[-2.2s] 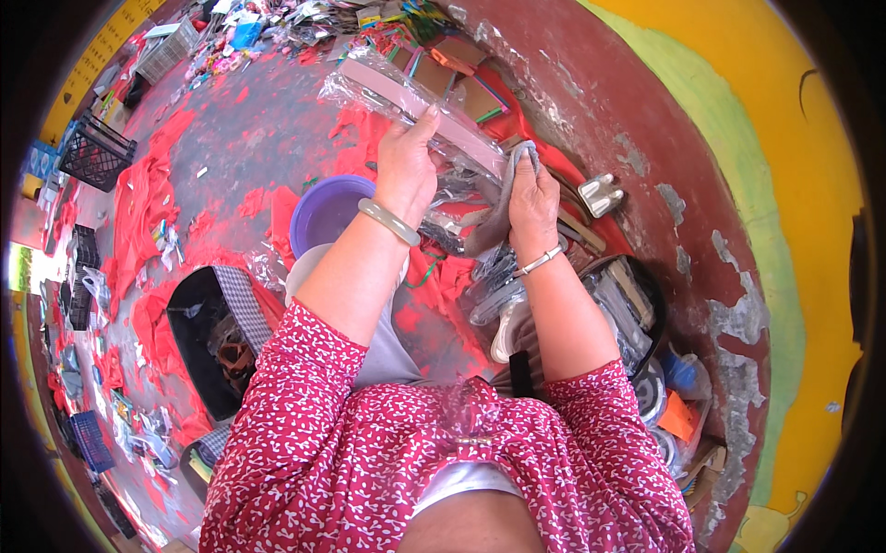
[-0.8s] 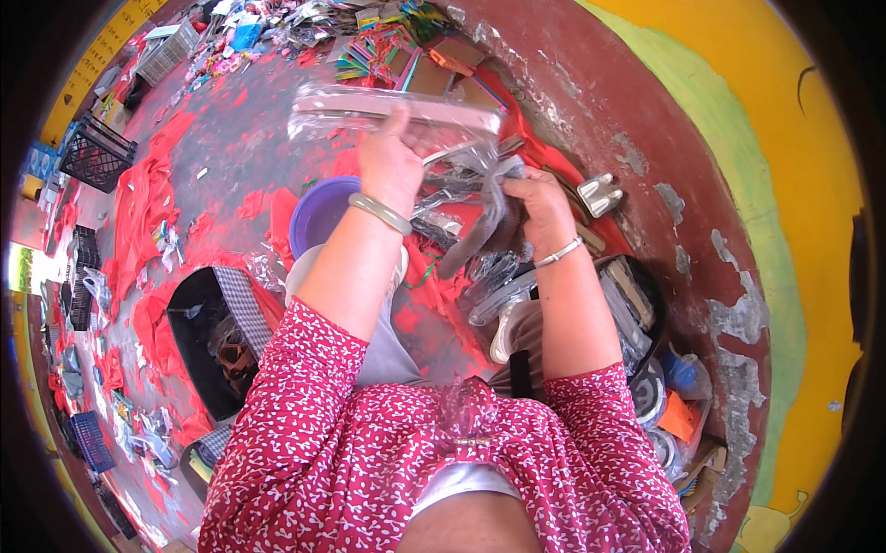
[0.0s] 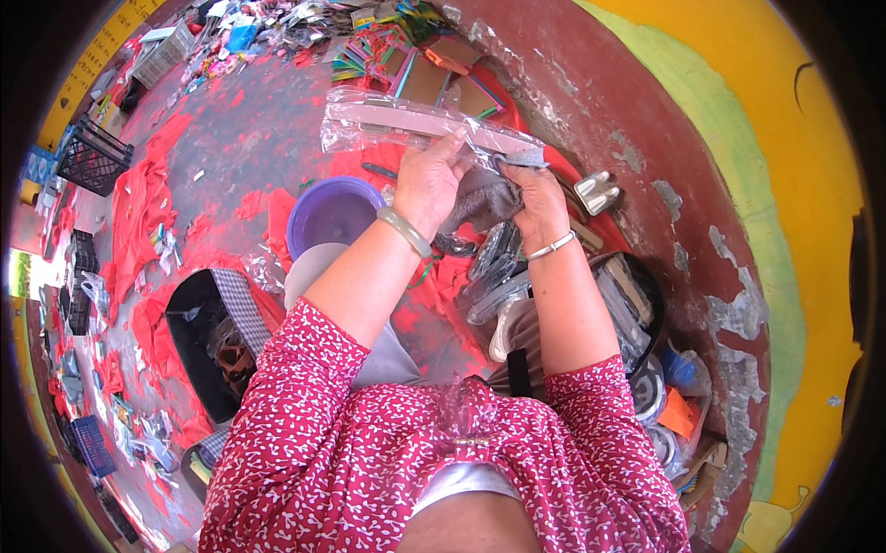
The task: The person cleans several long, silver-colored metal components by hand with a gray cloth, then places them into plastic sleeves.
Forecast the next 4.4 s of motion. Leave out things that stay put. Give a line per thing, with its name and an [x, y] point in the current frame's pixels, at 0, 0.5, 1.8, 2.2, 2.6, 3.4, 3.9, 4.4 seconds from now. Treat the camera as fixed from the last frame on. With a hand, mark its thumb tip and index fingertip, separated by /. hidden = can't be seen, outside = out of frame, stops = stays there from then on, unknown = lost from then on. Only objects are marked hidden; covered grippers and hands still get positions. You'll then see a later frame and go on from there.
pink belt in clear plastic sleeve: [432, 127] [389, 107] [467, 138] [431, 126] [406, 112] [435, 123] [456, 136] [489, 151]
gray cloth: [485, 194] [522, 193] [516, 171] [534, 172] [508, 191] [523, 175] [547, 152] [542, 163]
left hand: [455, 129]/[451, 120] [402, 100]/[401, 93] [493, 150]/[490, 133] [456, 131]/[449, 112] [434, 123]/[428, 103] [468, 140]/[458, 110] [471, 147]/[475, 137] [500, 174]/[499, 143]
right hand: [501, 161]/[500, 145] [534, 157]/[533, 164] [491, 172]/[494, 156] [558, 148]/[554, 138] [534, 183]/[508, 163] [507, 170]/[507, 163] [603, 160]/[553, 127] [589, 184]/[531, 136]

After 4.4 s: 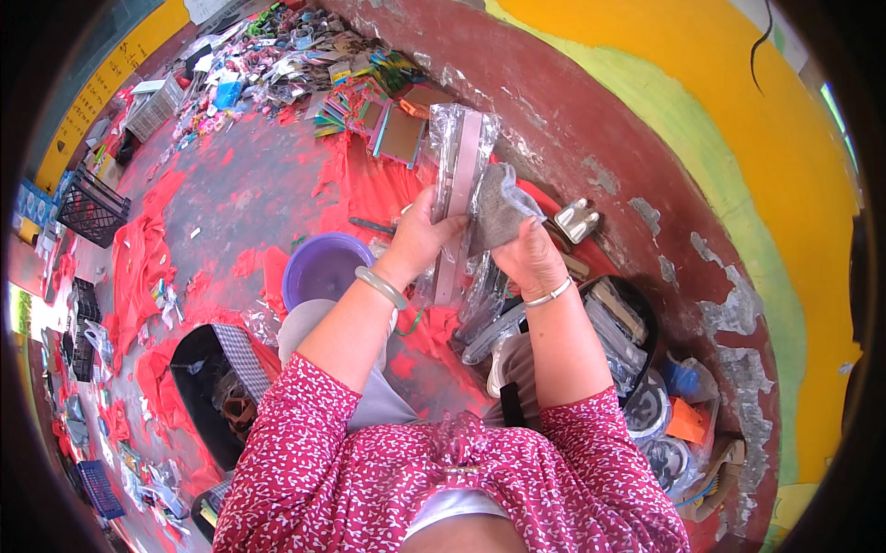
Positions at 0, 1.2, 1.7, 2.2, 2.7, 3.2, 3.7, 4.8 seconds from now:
pink belt in clear plastic sleeve: [455, 200] [471, 213] [483, 261] [488, 265] [472, 244] [475, 253] [473, 269] [492, 254]
gray cloth: [498, 207] [480, 224] [519, 217] [535, 209] [543, 212] [529, 228] [532, 219] [552, 205]
left hand: [467, 221]/[464, 192] [477, 224]/[485, 202] [493, 266]/[504, 245] [497, 270]/[507, 254] [458, 268]/[466, 250] [464, 272]/[474, 257] [482, 277]/[492, 267] [476, 230]/[510, 247]
right hand: [541, 221]/[489, 182] [486, 206]/[498, 193] [542, 186]/[539, 171] [562, 184]/[541, 177] [546, 204]/[543, 184] [533, 210]/[533, 198] [564, 189]/[562, 182] [559, 181]/[538, 174]

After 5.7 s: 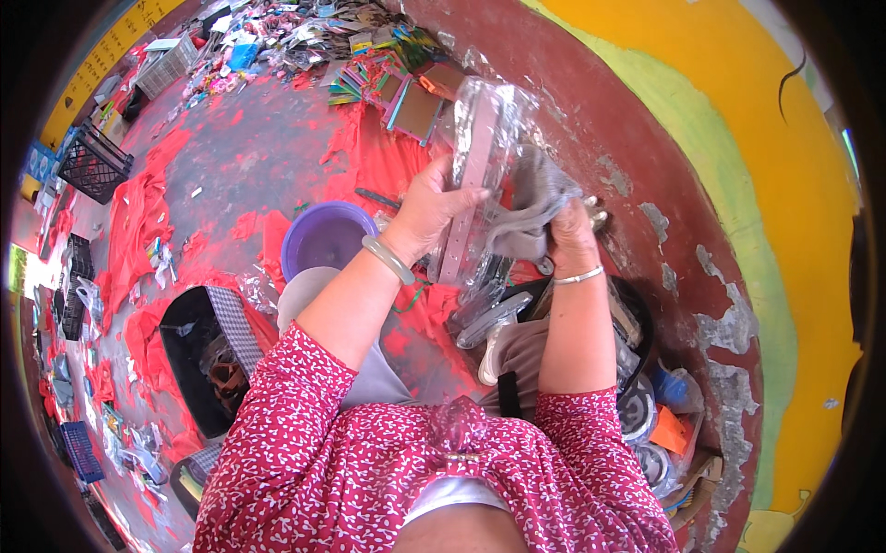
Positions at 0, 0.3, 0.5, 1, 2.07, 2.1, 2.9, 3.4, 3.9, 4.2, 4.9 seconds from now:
pink belt in clear plastic sleeve: [475, 180] [494, 195] [499, 194] [502, 210] [492, 232] [491, 232] [498, 216] [474, 240] [413, 193] [380, 189] [377, 196]
gray cloth: [533, 205] [510, 212] [514, 214] [539, 215] [541, 231] [540, 231] [518, 217] [484, 204] [449, 245] [467, 254] [485, 219]
left hand: [487, 193]/[483, 160] [502, 206]/[503, 183] [503, 205]/[507, 183] [506, 209]/[508, 184] [506, 241]/[509, 231] [506, 241]/[509, 231] [492, 196]/[481, 193] [475, 158]/[489, 165] [367, 110]/[392, 110] [293, 118]/[319, 112] [305, 117]/[339, 114]
right hand: [543, 194]/[534, 166] [521, 176]/[524, 166] [531, 176]/[527, 170] [570, 175]/[556, 170] [591, 179]/[570, 182] [596, 181]/[574, 181] [530, 179]/[520, 172] [473, 193]/[465, 185] [438, 259]/[432, 255] [457, 267]/[452, 266] [491, 245]/[479, 199]

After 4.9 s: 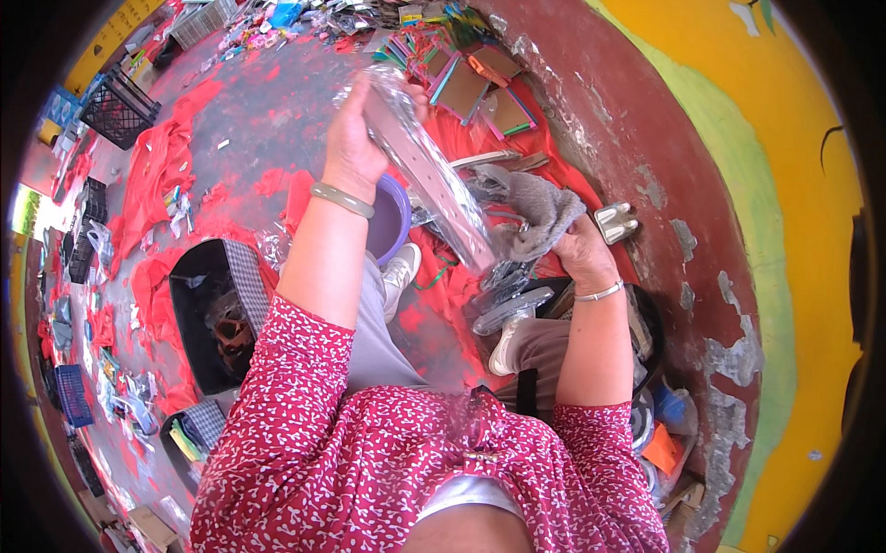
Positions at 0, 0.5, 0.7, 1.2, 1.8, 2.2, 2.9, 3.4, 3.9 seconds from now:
pink belt in clear plastic sleeve: [426, 169] [504, 183] [514, 181] [529, 177] [530, 183] [509, 225] [521, 242] [508, 200] [517, 168]
gray cloth: [536, 210] [508, 205] [523, 207] [536, 208] [548, 216] [573, 199] [575, 225] [632, 198] [578, 201]
left hand: [361, 75]/[397, 78] [504, 127]/[520, 145] [514, 130]/[533, 147] [533, 162]/[545, 163] [526, 165]/[539, 169] [544, 195]/[552, 190] [564, 217]/[547, 224] [527, 173]/[535, 171] [521, 176]/[533, 143]
right hand: [542, 238]/[530, 188] [496, 194]/[501, 176] [522, 184]/[522, 176] [550, 180]/[548, 168] [595, 175]/[583, 170] [573, 182]/[572, 163] [617, 182]/[613, 175] [681, 193]/[649, 179] [598, 220]/[574, 160]

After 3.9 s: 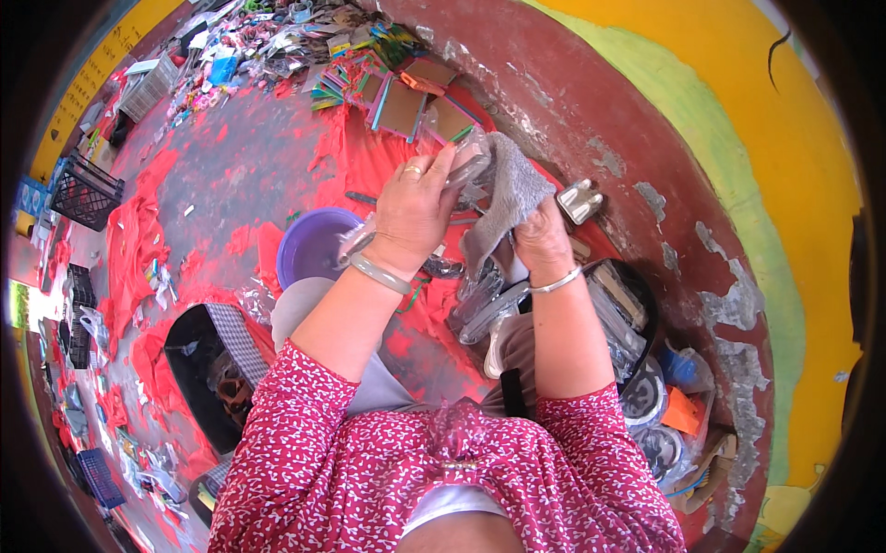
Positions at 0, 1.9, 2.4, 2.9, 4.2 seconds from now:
pink belt in clear plastic sleeve: [443, 180] [457, 212] [473, 236] [451, 214] [445, 185]
gray cloth: [507, 196] [529, 177] [524, 210] [545, 174] [467, 196]
left hand: [451, 186]/[452, 150] [480, 219]/[479, 214] [486, 240]/[484, 236] [468, 203]/[471, 198] [446, 170]/[453, 168]
right hand: [525, 212]/[499, 155] [527, 173]/[521, 165] [547, 165]/[538, 162] [547, 163]/[539, 155] [453, 193]/[447, 186]

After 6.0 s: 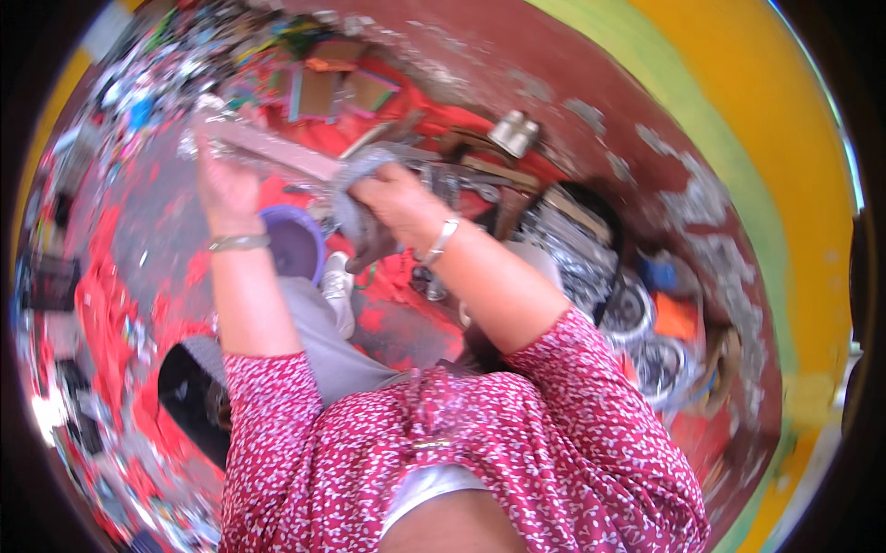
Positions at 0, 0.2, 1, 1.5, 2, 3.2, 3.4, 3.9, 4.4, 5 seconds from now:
pink belt in clear plastic sleeve: [284, 155] [341, 114] [442, 154] [454, 154] [581, 188] hidden hidden hidden hidden hidden
gray cloth: [356, 196] [370, 195] [408, 173] [399, 163] [376, 174] [406, 143] [399, 160] [381, 179] [398, 139] [393, 163]
left hand: [209, 128]/[234, 109] [305, 128]/[325, 118] [399, 198]/[407, 190] [409, 176]/[415, 172] [351, 137]/[371, 150] [384, 149]/[395, 126] [375, 153]/[389, 125] [362, 163]/[367, 121] [346, 134]/[351, 115] [456, 174]/[470, 160]
right hand: [351, 182]/[342, 183] [365, 177]/[354, 176] [431, 160]/[425, 165] [470, 166]/[464, 162] [604, 194]/[598, 196] [479, 140]/[464, 142] [427, 139]/[414, 146] [411, 142]/[396, 139] [460, 119]/[452, 119] [427, 137]/[417, 135]

